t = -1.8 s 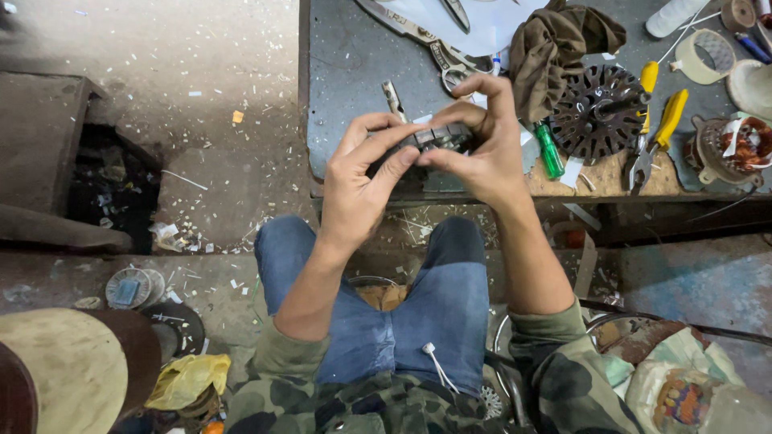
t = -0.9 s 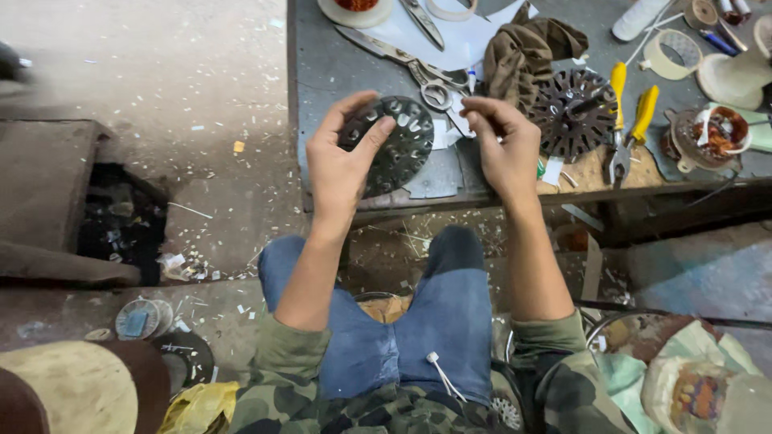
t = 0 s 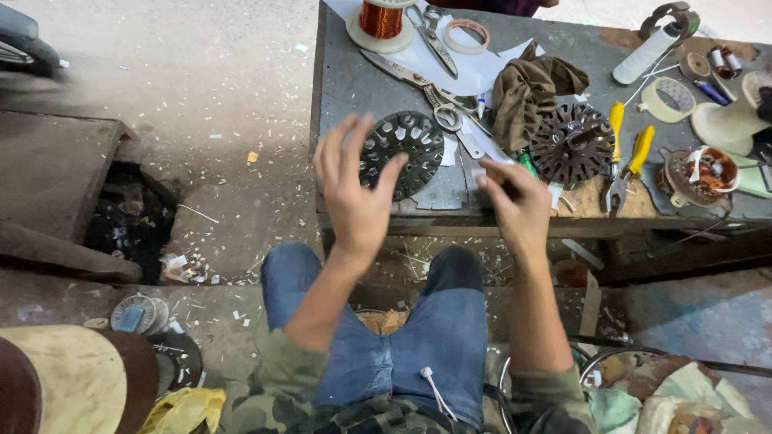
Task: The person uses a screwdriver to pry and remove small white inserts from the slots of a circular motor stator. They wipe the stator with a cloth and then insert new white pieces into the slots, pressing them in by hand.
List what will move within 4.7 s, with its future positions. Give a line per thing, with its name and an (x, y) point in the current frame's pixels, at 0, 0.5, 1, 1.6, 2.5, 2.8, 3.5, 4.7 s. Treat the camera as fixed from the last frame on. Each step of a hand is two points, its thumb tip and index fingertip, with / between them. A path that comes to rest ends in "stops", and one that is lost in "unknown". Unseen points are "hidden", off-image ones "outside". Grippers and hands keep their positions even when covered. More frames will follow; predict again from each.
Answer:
black slotted motor stator with shaft: (401, 154) (401, 154) (401, 154) (401, 154) (412, 164) (405, 163) (448, 171) (406, 163)
green-handled screwdriver: (522, 158) (522, 158) (522, 158) (522, 158) (522, 158) (522, 158) (571, 171) (455, 184)
small white insulation insert: (480, 177) (427, 230) (402, 252) (436, 224) (423, 215) (443, 197) (454, 188) (454, 188)
left hand: (397, 161)/(371, 131) (418, 239)/(417, 227) (402, 253)/(398, 247) (360, 171)/(332, 146) (357, 166)/(360, 147) (355, 167)/(357, 150) (410, 162)/(401, 146) (366, 167)/(362, 149)
right hand: (478, 182)/(483, 163) (434, 240)/(433, 226) (419, 253)/(414, 240) (438, 229)/(448, 212) (431, 211)/(444, 196) (452, 198)/(470, 179) (552, 202)/(574, 177) (467, 213)/(444, 185)

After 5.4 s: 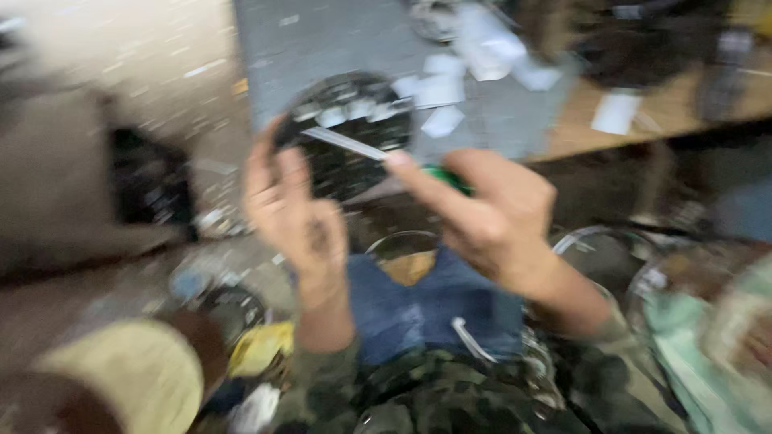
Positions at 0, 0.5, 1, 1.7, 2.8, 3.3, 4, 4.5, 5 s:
black slotted motor stator with shaft: (344, 135) (360, 142) (344, 126) (345, 122) hidden hidden (440, 73) (456, 85) (471, 97)
green-handled screwdriver: (408, 164) (420, 169) (410, 156) (532, 68) hidden hidden (616, 47) stops
left hand: (292, 161)/(287, 131) (312, 158)/(302, 130) (294, 139)/(280, 106) (297, 133)/(280, 101) (379, 82)/(367, 40) (450, 127)/(445, 92) (482, 138)/(468, 110) (603, 232)/(600, 211) (723, 232)/(723, 203)
right hand: (441, 183)/(396, 156) (455, 188)/(409, 157) (431, 191)/(385, 149) (552, 93)/(538, 43) unknown

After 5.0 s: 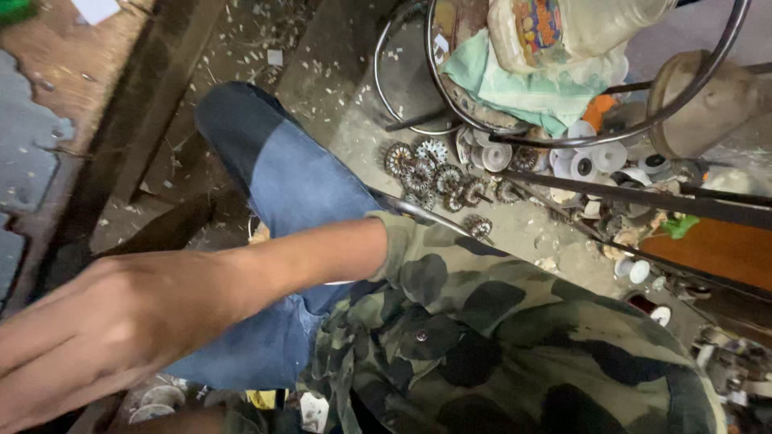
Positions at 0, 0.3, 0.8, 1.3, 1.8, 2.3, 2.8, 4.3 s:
small white insulation insert: hidden (90, 295) (7, 295) outside outside outside outside hidden
left hand: (387, 161)/(379, 117) (224, 161)/(203, 86) outside outside outside outside outside outside
right hand: (42, 414)/outside (129, 303)/(97, 284) (62, 275)/(28, 260) outside outside outside outside outside

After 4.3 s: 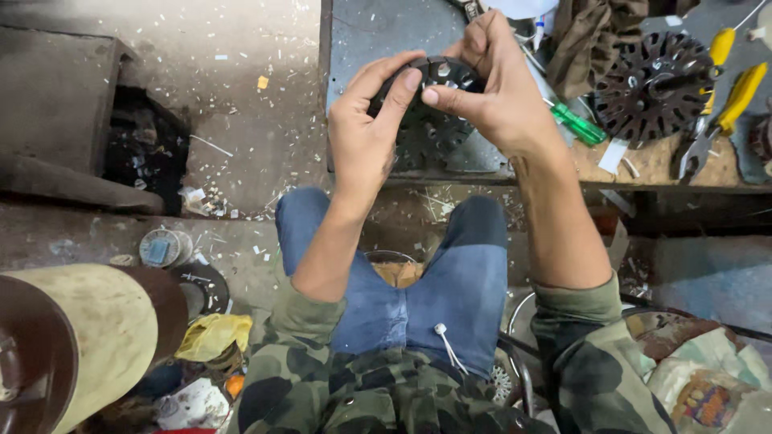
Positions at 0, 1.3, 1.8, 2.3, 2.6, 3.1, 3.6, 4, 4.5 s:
small white insulation insert: hidden hidden hidden hidden hidden (482, 117) (507, 101) hidden hidden
left hand: (413, 78)/(413, 59) (426, 91)/(414, 62) (430, 95)/(416, 62) (428, 99)/(413, 67) (430, 99)/(414, 68) (426, 99)/(408, 69) (423, 104)/(398, 67) (322, 163)/(298, 147) (374, 221)/(381, 202)
right hand: (426, 101)/(473, 57) (520, 88)/(525, 79) (475, 121)/(481, 105) (473, 130)/(480, 108) (473, 133)/(483, 103) (477, 131)/(484, 104) (518, 103)/(518, 90) (505, 306)/(500, 272) (408, 237)/(410, 205)

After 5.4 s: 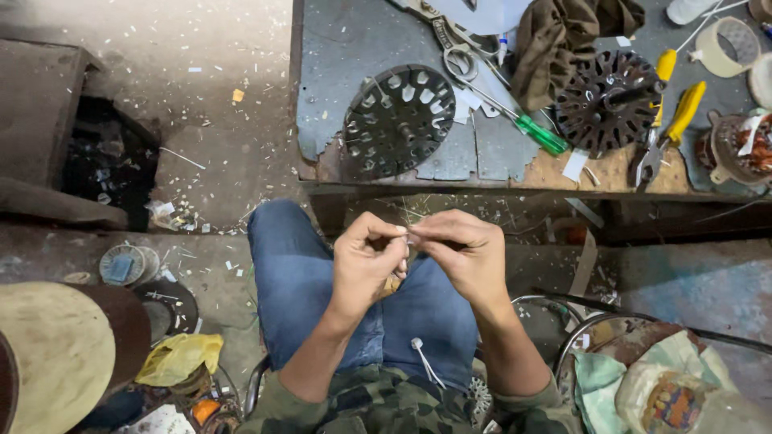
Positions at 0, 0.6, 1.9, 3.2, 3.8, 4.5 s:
black slotted motor stator with shaft: (399, 121) (399, 121) (427, 143) (440, 151) (436, 155) (432, 135)
small white insulation insert: (408, 236) (452, 184) (434, 142) (439, 157) (446, 150) (438, 129)
left hand: (403, 239)/(399, 233) (365, 146)/(330, 121) (426, 164)/(415, 130) (434, 171)/(429, 138) (433, 172)/(432, 138) (425, 153)/(425, 122)
right hand: (416, 239)/(413, 225) (459, 190)/(467, 175) (437, 153)/(448, 142) (443, 148)/(477, 143) (447, 172)/(451, 128) (446, 138)/(481, 107)

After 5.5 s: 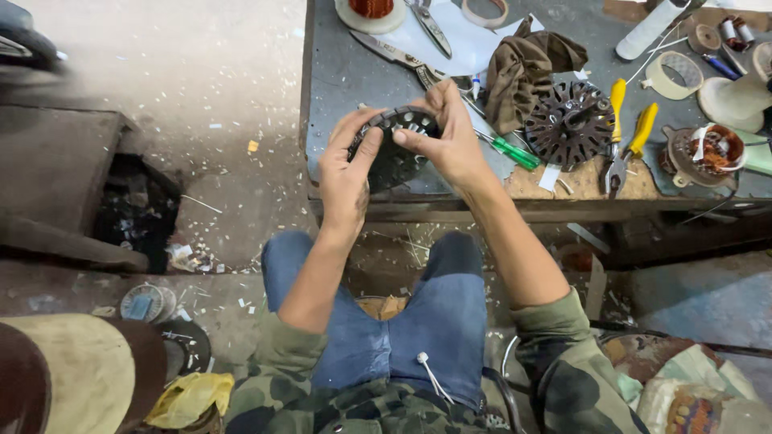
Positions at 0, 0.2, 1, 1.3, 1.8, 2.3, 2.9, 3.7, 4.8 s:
black slotted motor stator with shaft: (393, 147) (395, 149) (387, 136) (387, 134) (385, 133) (392, 142) (392, 142) (392, 142) (389, 136)
small white insulation insert: hidden hidden hidden (437, 120) (446, 116) (442, 192) (412, 213) (400, 223) (420, 178)
left hand: (379, 132)/(381, 115) (375, 125)/(384, 112) (387, 117)/(373, 97) (389, 115)/(373, 99) (386, 117)/(369, 98) (404, 183)/(396, 170) (403, 220)/(401, 209) (393, 232)/(387, 223) (357, 130)/(356, 114)
right hand: (395, 139)/(429, 106) (397, 135)/(427, 101) (438, 140)/(440, 130) (439, 138)/(441, 127) (453, 128)/(452, 108) (448, 200)/(455, 181) (418, 220)/(422, 203) (419, 232)/(418, 214) (423, 185)/(430, 172)

